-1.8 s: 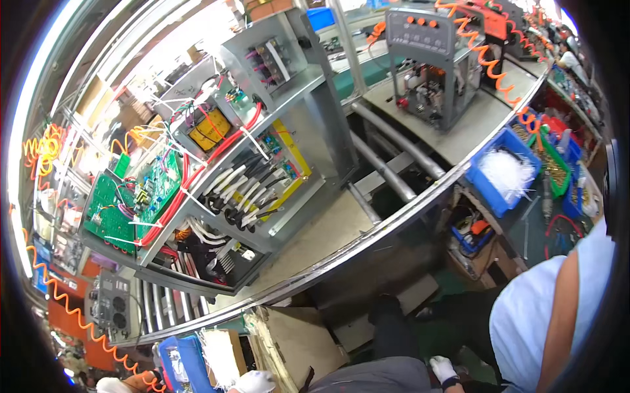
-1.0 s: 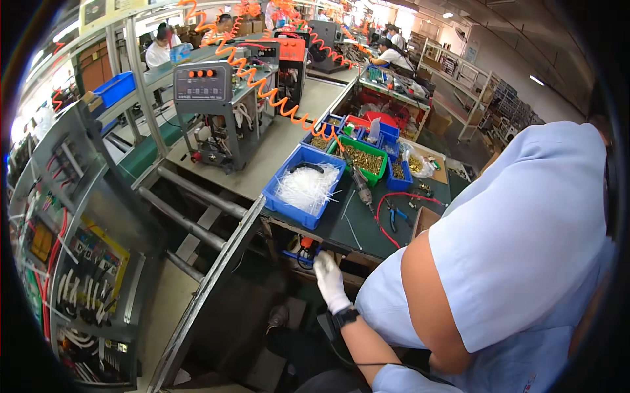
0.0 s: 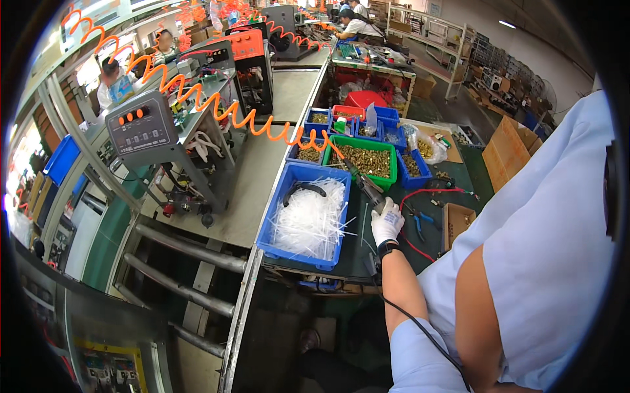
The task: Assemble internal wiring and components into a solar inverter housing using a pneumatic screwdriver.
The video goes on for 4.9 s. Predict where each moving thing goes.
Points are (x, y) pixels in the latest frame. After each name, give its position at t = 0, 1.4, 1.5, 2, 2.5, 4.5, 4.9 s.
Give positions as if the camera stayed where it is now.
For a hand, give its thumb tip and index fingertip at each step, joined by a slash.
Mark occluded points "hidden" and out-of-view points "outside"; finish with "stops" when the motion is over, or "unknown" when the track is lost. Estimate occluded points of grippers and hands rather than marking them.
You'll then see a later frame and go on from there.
pneumatic screwdriver: (371, 193) hidden hidden hidden hidden outside outside
right hand: (374, 214)/(389, 199) outside outside unknown

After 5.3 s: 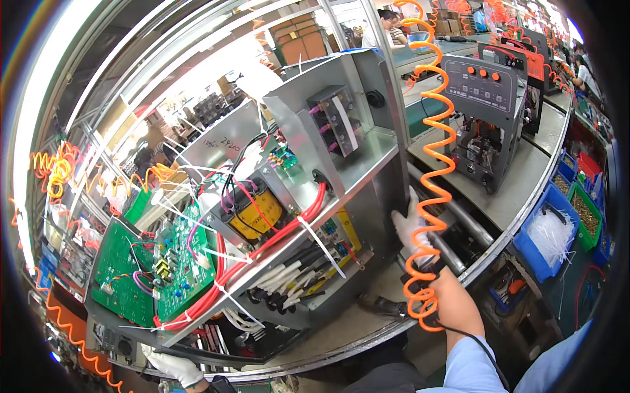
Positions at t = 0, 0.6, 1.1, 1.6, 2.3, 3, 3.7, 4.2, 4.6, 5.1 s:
pneumatic screwdriver: (386, 307) (386, 307) (373, 313) (393, 342) outside outside outside (451, 392) (448, 378) (408, 353)
left hand: (145, 343)/(147, 328) (144, 322)/(149, 309) (179, 349)/(180, 344) (348, 329)/(348, 327) (295, 318)/(310, 317) (318, 287)/(333, 287) (322, 306)/(333, 302) (305, 272)/(297, 259) (316, 292)/(309, 285) (327, 323)/(325, 317)
right hand: (395, 213)/(407, 192) (384, 291)/(404, 262) (375, 324)/(388, 301) (379, 344)/(387, 330) outside/(376, 383) outside/(393, 356) outside/(390, 360) outside/(403, 349) (410, 392)/(406, 343) (386, 364)/(403, 332)

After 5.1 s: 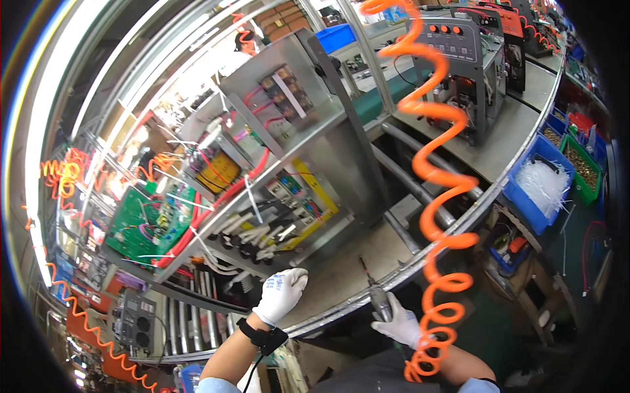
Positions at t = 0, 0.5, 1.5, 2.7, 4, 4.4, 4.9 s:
white cable with black sleeve and ring terminal: hidden (256, 240) (272, 230) (284, 243) stops
left hand: (305, 277)/(305, 272) (254, 244)/(257, 236) (253, 238)/(248, 229) (274, 242)/(272, 241) (269, 255)/(270, 228) (273, 259)/(273, 241) (280, 253)/(279, 247)
right hand: (375, 326)/(392, 292) (348, 299)/(354, 270) (295, 229)/(300, 232) (293, 248)/(295, 251) (294, 238)/(292, 237) stops

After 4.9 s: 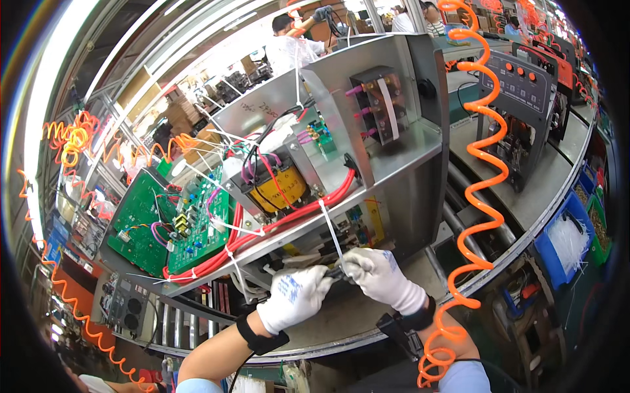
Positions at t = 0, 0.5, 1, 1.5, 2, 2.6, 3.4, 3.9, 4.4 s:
pneumatic screwdriver: hidden hidden (405, 325) (412, 328) (398, 328) (390, 328) (382, 315) stops
white cable with black sleeve and ring terminal: (335, 273) (336, 268) (328, 239) hidden hidden hidden hidden hidden hidden
left hand: (326, 284)/(325, 276) (332, 276)/(328, 270) (336, 251)/(334, 235) (332, 225)/(332, 212) (325, 239)/(330, 227) (345, 231)/(342, 226) (332, 235)/(332, 226) (329, 281)/(332, 263) (332, 271)/(333, 261)
right hand: (347, 269)/(341, 266) (340, 267)/(334, 264) (395, 350)/(418, 312) (402, 352)/(420, 318) (392, 365)/(413, 312) (383, 362)/(403, 310) (378, 352)/(390, 298) stops

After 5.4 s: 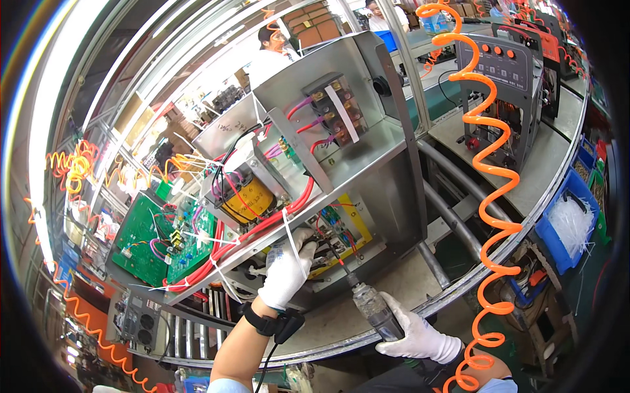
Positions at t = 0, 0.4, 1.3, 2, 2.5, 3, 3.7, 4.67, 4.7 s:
pneumatic screwdriver: (376, 312) (399, 295) (388, 305) (369, 306) (369, 309) (366, 305) stops
left hand: (312, 246)/(312, 237) (305, 258)/(306, 246) (311, 254)/(315, 237) (303, 252)/(299, 231) (299, 247)/(299, 236) (302, 247)/(306, 245) (303, 250)/(305, 252) (306, 251)/(305, 247) (305, 251)/(305, 246)
right hand: (376, 349)/(384, 293) (409, 330)/(402, 275) (400, 338)/(386, 297) (374, 337)/(365, 302) (380, 322)/(358, 304) (360, 335)/(364, 286) (359, 330)/(362, 290) (374, 321)/(367, 339) (373, 323)/(365, 335)

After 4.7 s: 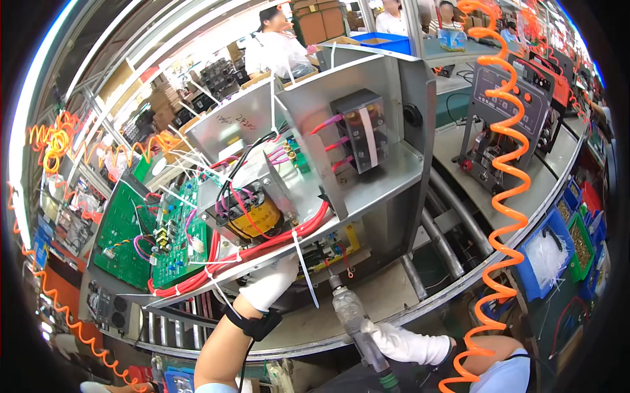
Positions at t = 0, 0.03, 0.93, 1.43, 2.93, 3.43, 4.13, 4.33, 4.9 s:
left hand: (296, 256)/(295, 251) (295, 255)/(294, 250) (290, 259)/(288, 252) (287, 259)/(293, 255) (300, 255)/(304, 233) (301, 247)/(302, 236) (301, 246)/(300, 236) (297, 248)/(303, 234) (376, 362)/(364, 357)
right hand: (368, 336)/(356, 348) (368, 339)/(354, 345) (353, 346)/(352, 315) (357, 342)/(353, 317) (352, 346)/(362, 301) (352, 340)/(358, 299) (359, 339)/(361, 301) (360, 343)/(356, 303) (369, 327)/(352, 302)

